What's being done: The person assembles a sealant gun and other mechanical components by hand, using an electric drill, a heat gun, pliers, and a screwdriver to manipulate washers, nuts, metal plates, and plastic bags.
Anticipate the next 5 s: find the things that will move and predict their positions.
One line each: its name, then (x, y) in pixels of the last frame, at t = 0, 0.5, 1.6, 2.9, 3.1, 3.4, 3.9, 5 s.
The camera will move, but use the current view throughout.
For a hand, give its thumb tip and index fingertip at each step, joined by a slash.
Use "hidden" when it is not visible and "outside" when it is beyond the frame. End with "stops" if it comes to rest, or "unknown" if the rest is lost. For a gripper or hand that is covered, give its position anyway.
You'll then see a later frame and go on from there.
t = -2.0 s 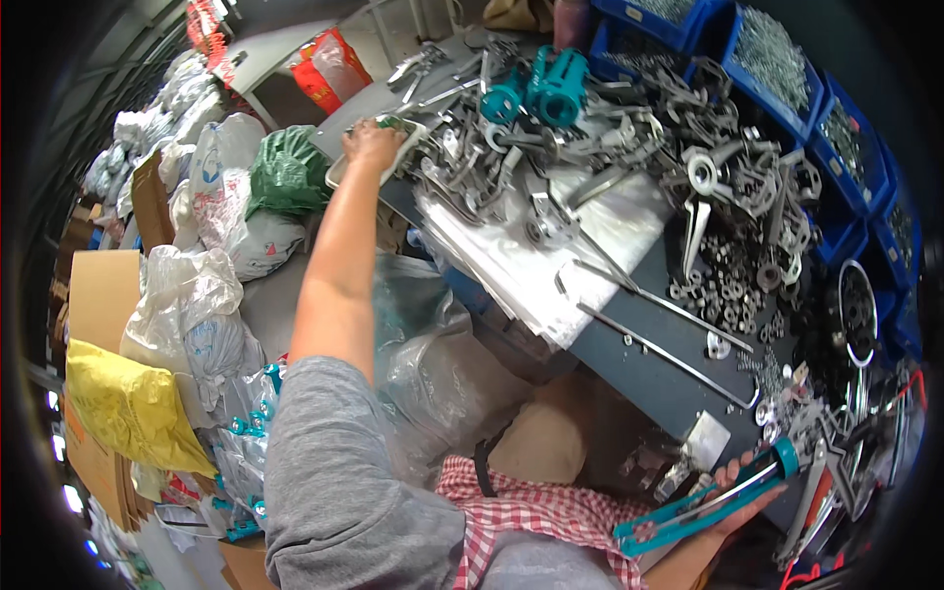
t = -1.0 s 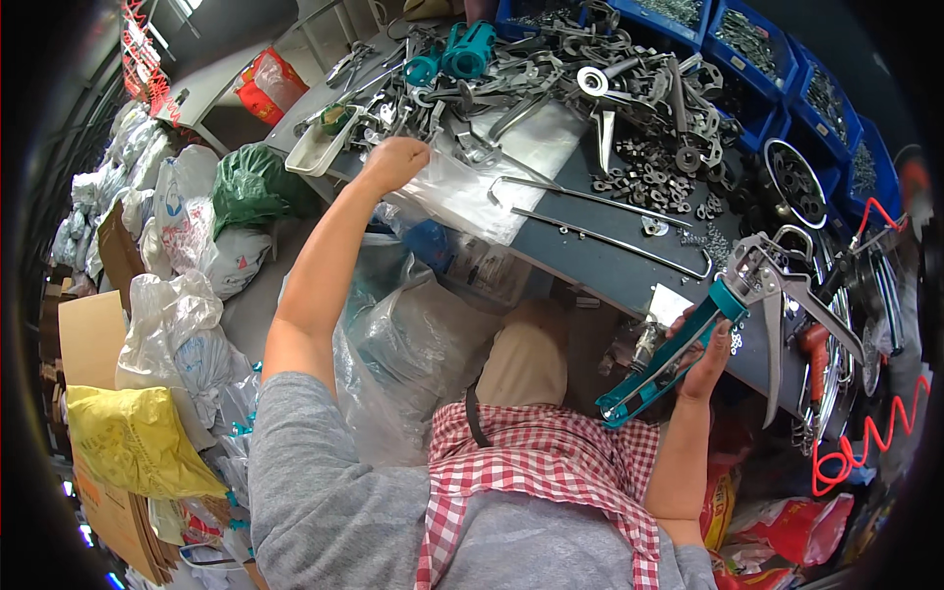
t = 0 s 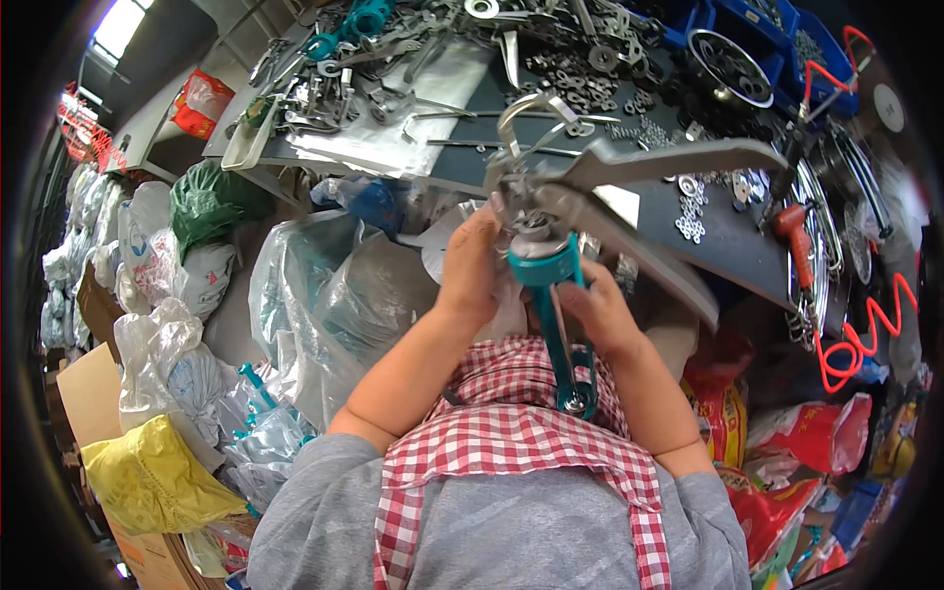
assembled teal sealant gun: (544, 265) (554, 284) (548, 277) (618, 206) (595, 179) (355, 203) (278, 509) hidden
clear plastic packaging bag: (460, 254) (456, 254) (470, 182) (673, 181) (669, 155) (434, 208) (270, 504) hidden
left hand: (492, 202)/(518, 211) (544, 226)/(544, 221) (578, 119)/(557, 126) (517, 359)/(530, 338) (582, 369)/(553, 282) (411, 295)/(394, 272) (274, 514)/(280, 525) outside
right hand: (549, 288)/(532, 265) (576, 298)/(546, 283) (538, 290)/(549, 247) (658, 205)/(601, 196) (587, 227)/(595, 201) (535, 341)/(534, 309) (578, 246)/(576, 214) (570, 254)/(575, 231)

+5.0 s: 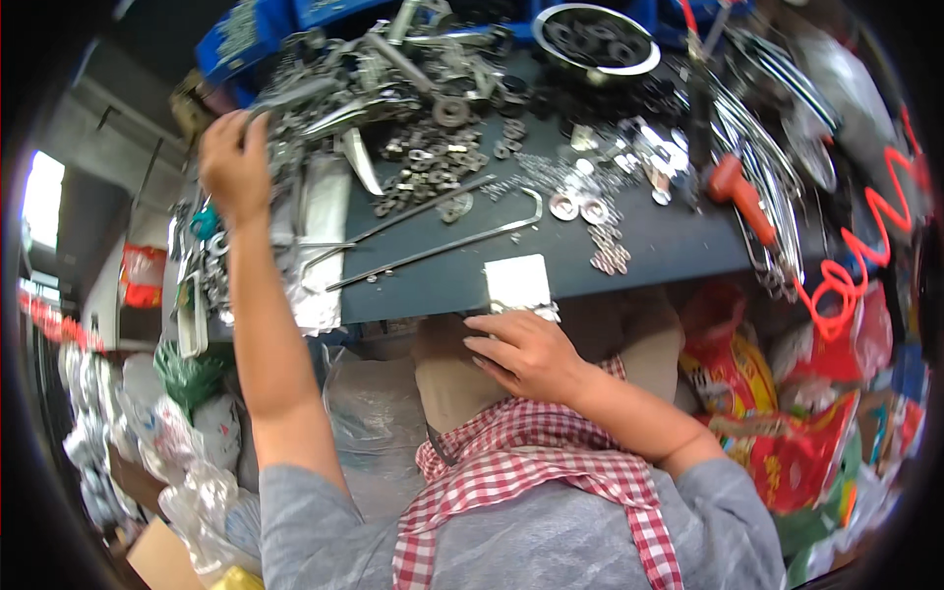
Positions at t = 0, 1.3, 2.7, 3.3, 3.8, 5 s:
metal sealant gun handle: (288, 100) (448, 373) (432, 350) (508, 275) (483, 302) (468, 323)
flat metal release plate: hidden hidden hidden hidden (662, 184) (643, 191)
left hand: (261, 115)/(249, 113) (431, 393)/(434, 376) (417, 372)/(428, 349) (512, 323)/(512, 291) (476, 340)/(479, 319) (454, 325)/(482, 319)
right hand: (487, 354)/(480, 335) (621, 187)/(617, 176) (655, 223)/(661, 214) (535, 328)/(538, 315) (605, 273)/(605, 251) (642, 231)/(649, 227)

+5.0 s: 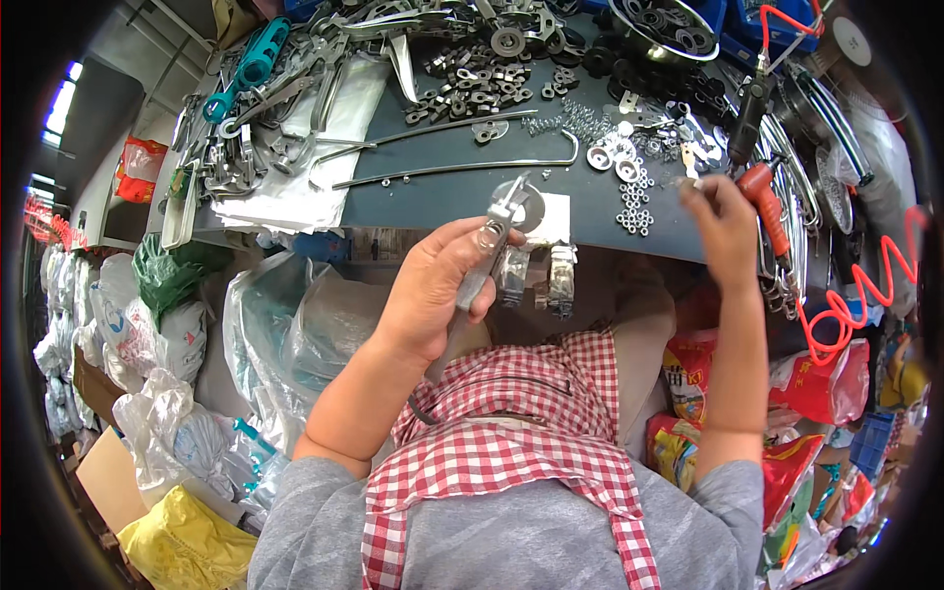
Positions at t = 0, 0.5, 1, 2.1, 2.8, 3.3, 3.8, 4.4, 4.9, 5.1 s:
metal sealant gun handle: (496, 233) (461, 214) (426, 235) (425, 249) (576, 315) (569, 336) (564, 338) (519, 320) (504, 226) (499, 207)
flat metal release plate: (689, 162) (471, 287) (422, 244) (434, 267) hidden hidden hidden hidden hidden hidden
hooked steel push rod: hidden hidden hidden hidden (797, 270) (777, 255) (769, 261) (746, 340) (693, 324) (598, 314)
left hand: (482, 230)/(510, 234) (459, 243)/(473, 224) (417, 229)/(435, 213) (400, 292)/(415, 241) (559, 354)/(569, 293) (548, 368)/(562, 308) (543, 371)/(557, 317) (509, 360)/(509, 283) (508, 260)/(491, 194) (508, 260)/(481, 191)
right hand: (681, 199)/(687, 197) (507, 337)/(504, 323) (448, 266)/(440, 248) (536, 167)/(525, 162) (608, 301)/(594, 291) (762, 279)/(768, 254) (756, 288)/(762, 284) (738, 339)/(724, 327) (681, 337)/(680, 304) (610, 332)/(610, 298)

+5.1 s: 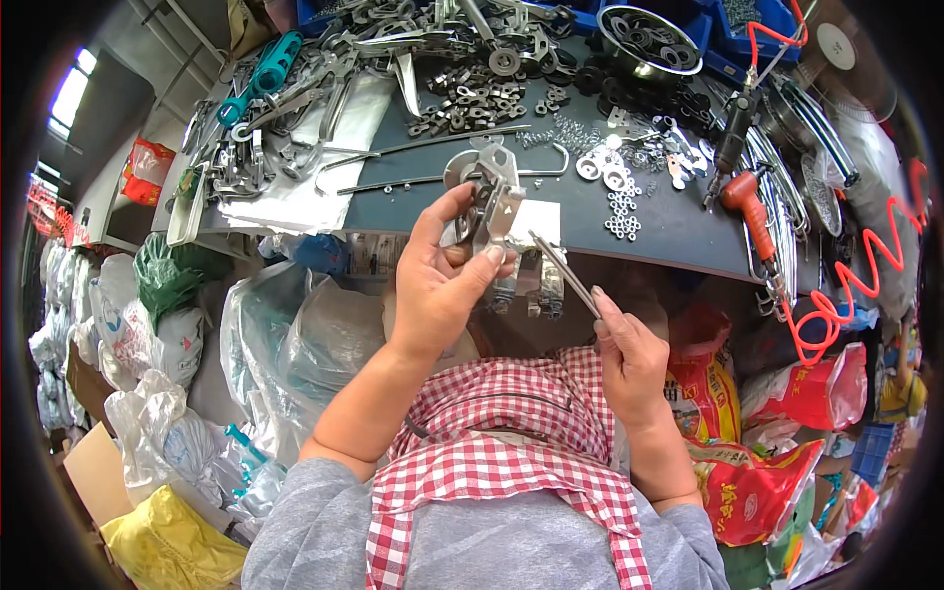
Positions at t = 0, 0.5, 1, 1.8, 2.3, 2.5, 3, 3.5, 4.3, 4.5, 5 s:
metal sealant gun handle: (490, 204) (432, 201) (412, 184) (409, 204) (430, 226) (439, 236) (463, 253) (485, 278) (505, 337) (508, 309) (499, 317)
flat metal release plate: hidden (447, 252) (438, 230) (441, 243) hidden hidden hidden hidden hidden hidden hidden
hooked steel push rod: (580, 291) (533, 272) (506, 239) (482, 251) (490, 279) (493, 298) (521, 307) (556, 344) hidden hidden hidden
small coil spring: hidden hidden hidden hidden hidden (596, 106) (535, 157) (530, 230) (532, 295) (525, 270) (527, 276)
left hand: (498, 252)/(474, 191) (450, 267)/(441, 198) (444, 254)/(430, 184) (422, 265)/(431, 204) (453, 283)/(483, 231) (458, 289)/(494, 243) (474, 296)/(519, 260) (487, 316)/(532, 277) (524, 399)/(534, 349) (537, 367)/(535, 328) (496, 386)/(508, 355)
right hand: (598, 326)/(596, 289) (543, 305)/(533, 291) (539, 280)/(524, 285) (542, 138)/(536, 136) (585, 107)/(588, 88) (593, 113)/(601, 100) (527, 180)/(513, 153) (536, 316)/(538, 291) (521, 323)/(522, 310) (524, 308)/(525, 296) (655, 55)/(665, 50)

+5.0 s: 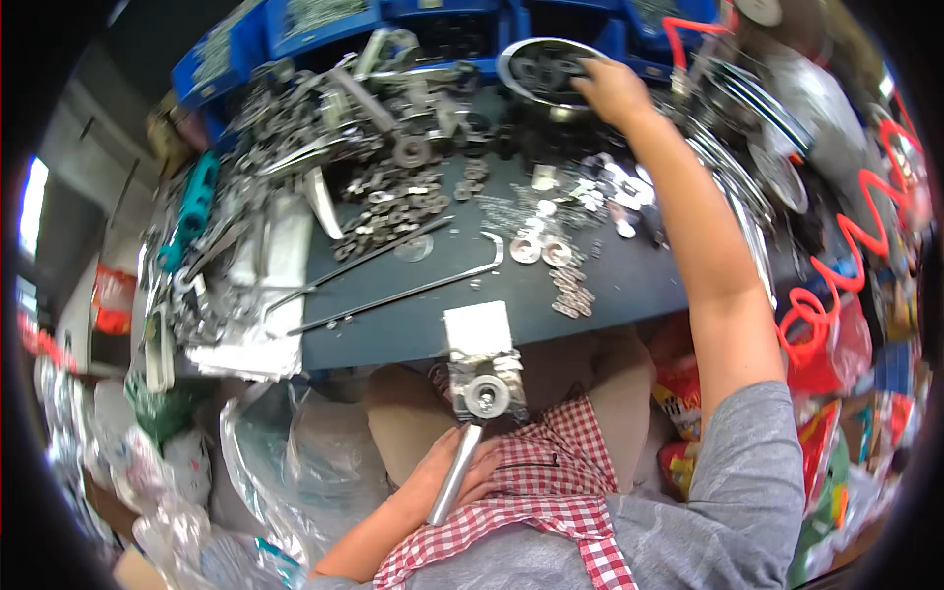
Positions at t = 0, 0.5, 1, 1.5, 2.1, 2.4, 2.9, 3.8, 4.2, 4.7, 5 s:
large black washer: hidden (617, 78) (591, 212) (532, 368) (499, 390) (502, 394) (493, 387) hidden hidden hidden hidden
teal sealant gun cartridge frame: (196, 199) (196, 199) (208, 173) (173, 217) (178, 209) (154, 208) (326, 299) (380, 361) (392, 327) (427, 292) (398, 287)
black perforated plunger disc: hidden hidden hidden hidden hidden hidden hidden hidden (606, 148) (495, 394) (476, 401)
left hand: (489, 480)/(493, 451) (203, 246)/(197, 236) (211, 199)/(199, 198) (146, 234)/(156, 234) (185, 242)/(181, 244) (164, 259)/(178, 239) (466, 421)/(443, 343) (497, 420)/(460, 347) (497, 420)/(469, 353) (501, 412)/(482, 359) (493, 410)/(475, 362)
right hand: (576, 92)/(586, 81) (625, 77)/(613, 71) (606, 194)/(597, 185) (548, 350)/(537, 342) (513, 380)/(513, 367) (517, 377)/(517, 363) (490, 411)/(496, 361) (599, 157)/(600, 148) (603, 147)/(606, 131) (505, 402)/(500, 388) (515, 406)/(498, 397)

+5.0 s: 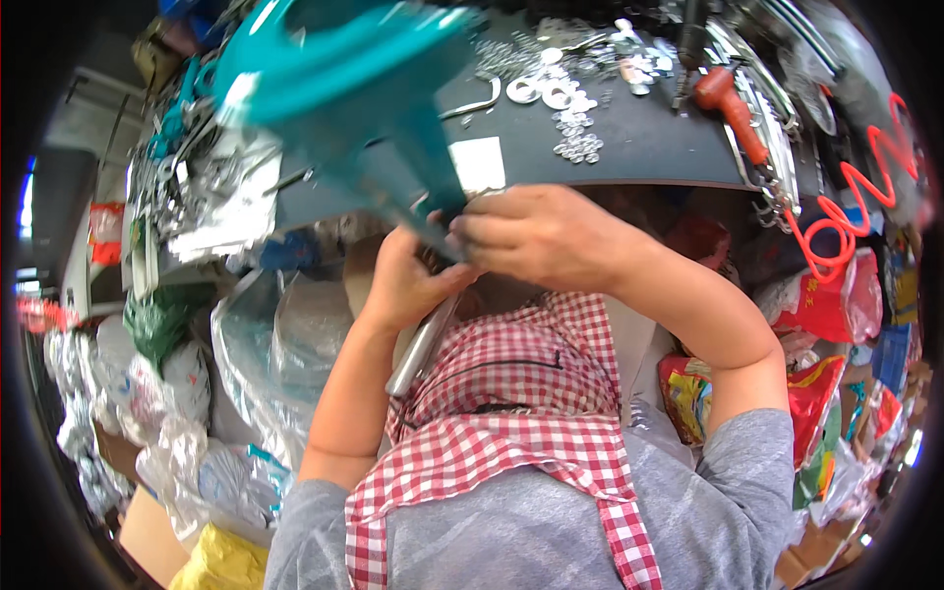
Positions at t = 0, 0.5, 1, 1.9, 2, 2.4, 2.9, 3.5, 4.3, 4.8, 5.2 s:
teal sealant gun cartridge frame: (369, 125) (320, 200) (373, 133) (384, 109) (384, 110) (356, 116) (316, 136) (318, 127) (337, 120) (331, 140) (379, 110)
orange pneumatic driver: (729, 109) (729, 109) (749, 101) (592, 158) (588, 156) (528, 174) (436, 174) (449, 162) (458, 155) (678, 93) (731, 93)
left hand: (475, 265)/(455, 207) (474, 274)/(439, 194) (480, 262)/(441, 192) (479, 258)/(447, 208) (477, 257)/(447, 208) (477, 253)/(452, 202) (432, 294)/(436, 88) (446, 251)/(428, 51) (486, 230)/(419, 56) (444, 220)/(414, 130) (456, 225)/(463, 128)
right hand: (500, 254)/(479, 242) (590, 173)/(575, 151) (751, 121)/(765, 106) (631, 259)/(616, 189) (625, 261)/(610, 187) (584, 266)/(572, 193) (554, 268)/(637, 249) (551, 218)/(651, 235) (536, 219)/(616, 203) (745, 137)/(711, 93) (734, 115)/(749, 92)

